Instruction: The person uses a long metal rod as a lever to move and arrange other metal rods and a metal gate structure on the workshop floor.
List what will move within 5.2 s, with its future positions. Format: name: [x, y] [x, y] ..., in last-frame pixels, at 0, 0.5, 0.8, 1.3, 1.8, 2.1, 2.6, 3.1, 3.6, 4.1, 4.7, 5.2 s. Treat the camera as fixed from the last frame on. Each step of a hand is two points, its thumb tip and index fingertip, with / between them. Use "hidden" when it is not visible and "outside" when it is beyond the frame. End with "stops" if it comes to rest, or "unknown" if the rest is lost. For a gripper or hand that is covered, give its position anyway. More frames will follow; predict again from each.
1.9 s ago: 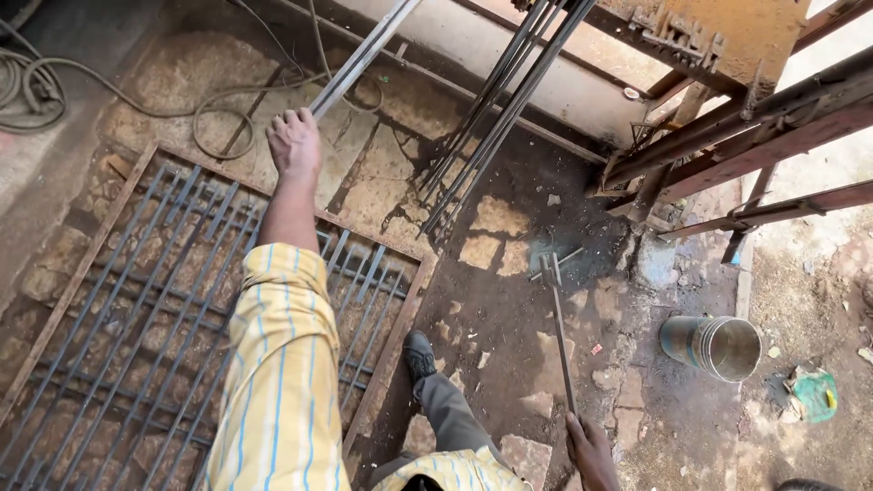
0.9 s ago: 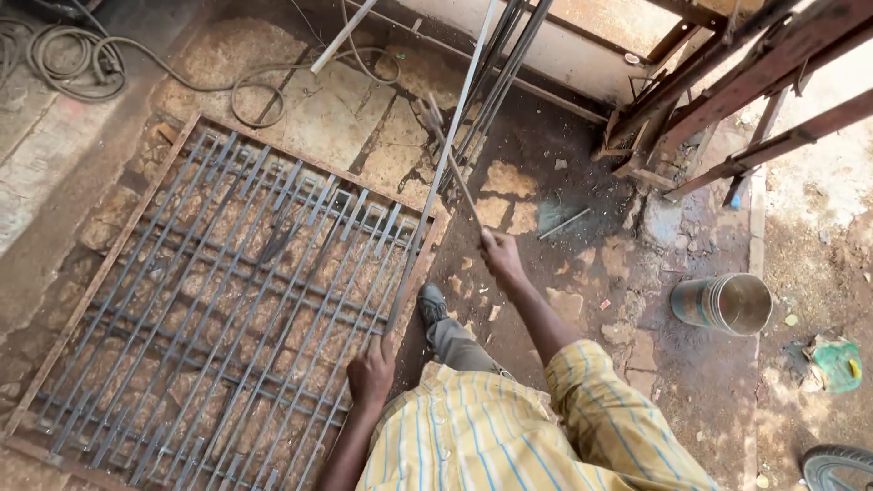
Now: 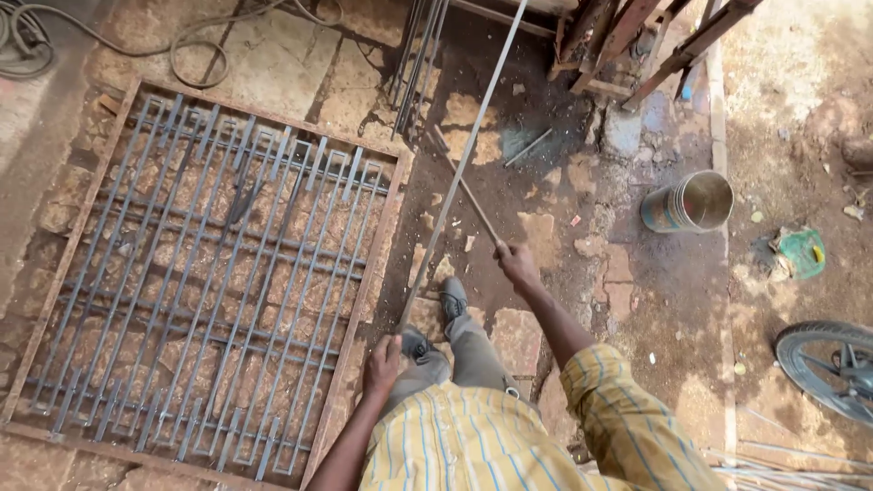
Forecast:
forked metal bending lever: [468, 194] [485, 169] [504, 192] [525, 262] [543, 236] [537, 219] [515, 186] [444, 184] [469, 195] [470, 221] [530, 267] [538, 279]
long grey metal rod: [464, 161] [472, 148] [465, 135] [478, 118] [454, 192] [443, 204] [445, 195] [439, 188] [437, 179] [445, 146] [451, 133] [447, 137]
left hand: [396, 338]/[395, 343] [425, 301]/[421, 304] [421, 273]/[428, 279] [422, 277]/[425, 280] [437, 273]/[441, 275] [433, 275]/[437, 277] [432, 275]/[433, 276] [427, 275]/[430, 276] [417, 271]/[427, 283] [412, 278]/[425, 295] [413, 274]/[414, 298] [407, 275]/[409, 303]
right hand: [496, 241]/[493, 257] [504, 215]/[499, 233] [518, 236]/[513, 248] [558, 317]/[561, 325] [593, 274]/[607, 277] [572, 221]/[582, 216] [554, 175]/[569, 180] [473, 169]/[480, 166] [514, 174]/[508, 166] [527, 228]/[531, 209] [603, 290]/[627, 289] [621, 301]/[632, 296]

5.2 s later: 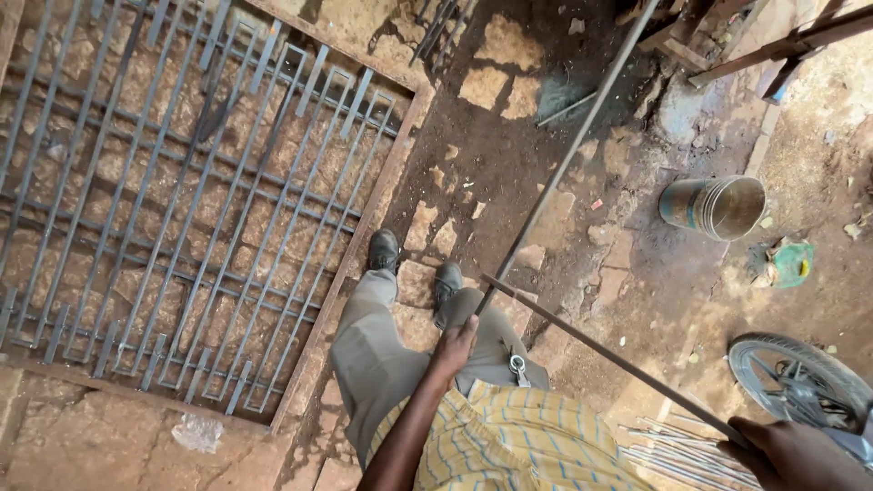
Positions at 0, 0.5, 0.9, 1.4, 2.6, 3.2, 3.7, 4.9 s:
forked metal bending lever: [621, 361] [605, 354] [612, 262] [679, 224] [564, 295] [510, 375] [489, 416] [463, 475]
long grey metal rod: [570, 153] [573, 135] [558, 128] [555, 134] [549, 114] [515, 190] [477, 151] [512, 435]
left hand: [472, 312]/[467, 344] [464, 300]/[460, 324] [462, 289]/[459, 304] [456, 288]/[455, 303] [458, 232]/[456, 238] [480, 225]/[484, 234] [457, 193]/[457, 197] [381, 451]/[389, 438]
right hand: [726, 449]/[731, 435] [701, 432]/[699, 412] [734, 265]/[732, 248] [787, 279]/[798, 268] [558, 351]/[545, 366] [508, 431]/[492, 441] [487, 467]/[472, 481] outside

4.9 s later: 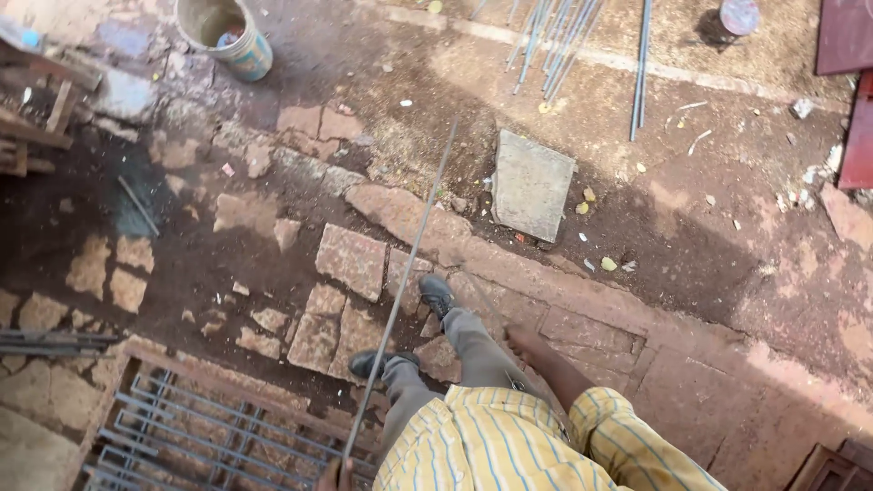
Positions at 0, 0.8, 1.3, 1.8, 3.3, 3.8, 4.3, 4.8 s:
forked metal bending lever: [486, 303] [565, 323] [511, 259] [389, 266] hidden [141, 343] outside [124, 421]
long grey metal rod: hidden hidden hidden hidden outside outside outside [118, 419]
left hand: [353, 465]/[345, 454] [572, 159]/[554, 136] [262, 432]/[275, 440] [270, 447]/[278, 436] outside [26, 481]/[45, 467] [230, 468]/[241, 456] [345, 465]/[354, 455]
right hand: [504, 325]/[505, 336] [579, 340]/[577, 351] [544, 287]/[543, 284] [427, 273]/[435, 280] unknown

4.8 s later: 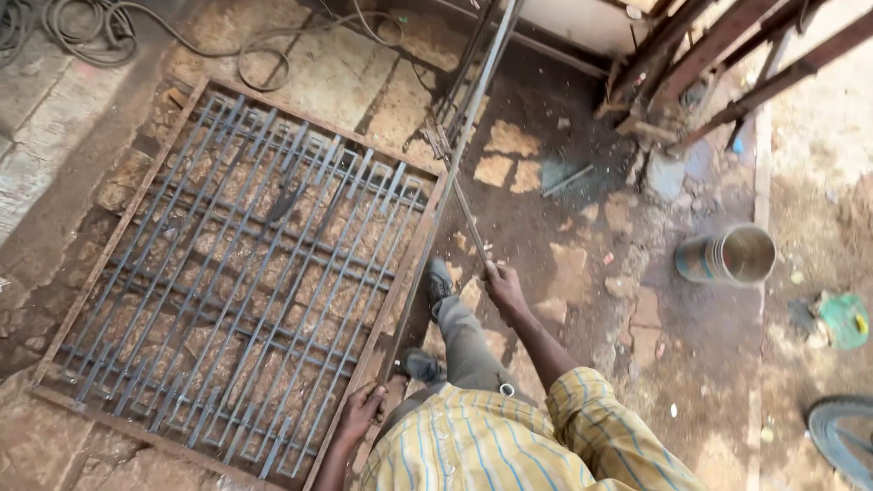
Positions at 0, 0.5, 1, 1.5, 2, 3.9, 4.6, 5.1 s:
forked metal bending lever: [462, 205] [530, 233] [554, 208] [588, 178] [594, 251] hidden hidden hidden
long grey metal rod: [447, 188] [522, 200] [533, 201] [570, 172] [542, 178] [526, 225] [550, 226] [567, 230]
left hand: [385, 386]/[389, 393] [428, 388]/[431, 396] [463, 373]/[466, 378] [503, 337]/[505, 346] [494, 313]/[497, 315] [498, 341]/[491, 343] [515, 352]/[526, 376] [530, 361]/[539, 366]
right hand: [487, 260]/[482, 277] [542, 280]/[534, 298] [572, 259]/[565, 276] [595, 238]/[586, 252] [623, 312]/[617, 322] unknown

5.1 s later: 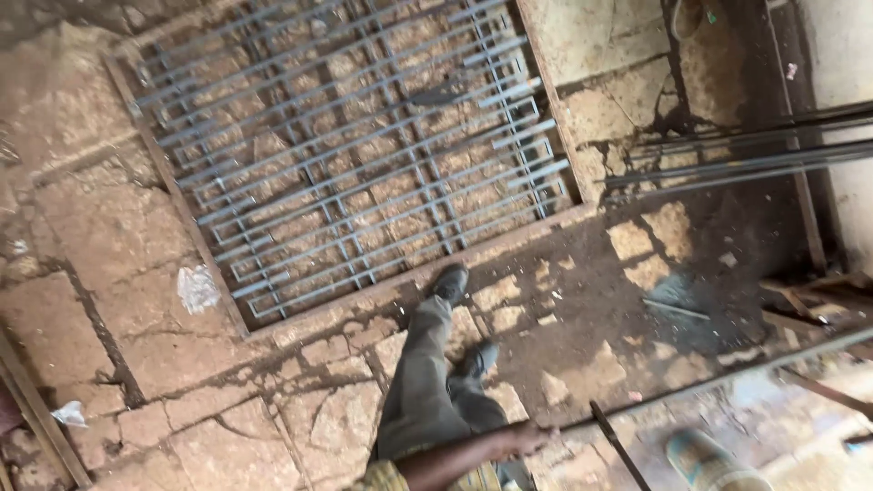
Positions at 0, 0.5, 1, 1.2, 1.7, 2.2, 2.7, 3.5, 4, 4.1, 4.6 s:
forked metal bending lever: hidden outside outside outside outside [620, 430] outside outside outside outside outside
long grey metal rod: [709, 382] [783, 345] [751, 369] [767, 366] [740, 383] [696, 395] [672, 384] [610, 346] outside outside outside
left hand: [558, 433]/[558, 441] [537, 426]/[517, 450] [538, 422]/[518, 440] [542, 427]/[533, 438] [541, 427]/[527, 434] [562, 427]/[555, 429] [602, 400]/[594, 404] [412, 347]/[417, 330] [438, 415]/[445, 399] [458, 438]/[464, 420] outside

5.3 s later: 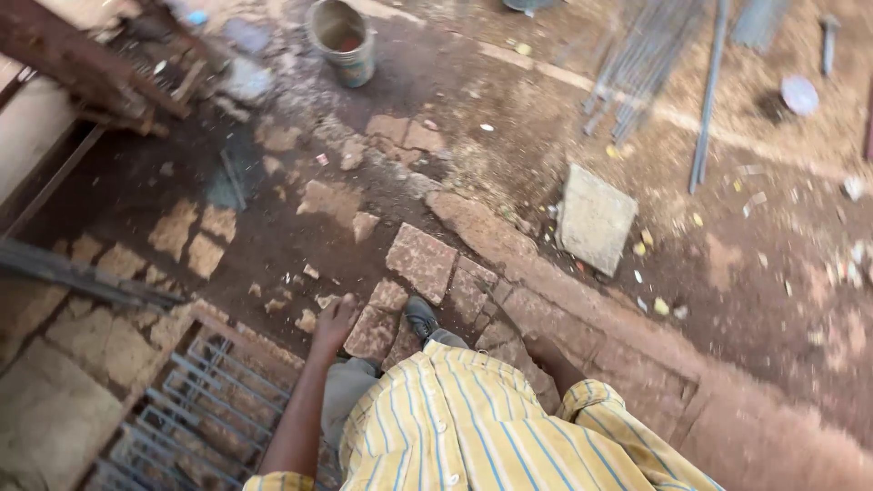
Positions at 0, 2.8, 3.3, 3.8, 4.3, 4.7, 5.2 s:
forked metal bending lever: [507, 316] hidden hidden hidden [346, 232] [342, 295] [325, 317]
long grey metal rod: hidden outside outside outside [216, 431] [298, 357] [263, 310]
left hand: [350, 300]/[349, 298] outside outside outside [385, 450]/[396, 450] [426, 462]/[433, 459] [402, 418]/[404, 415]

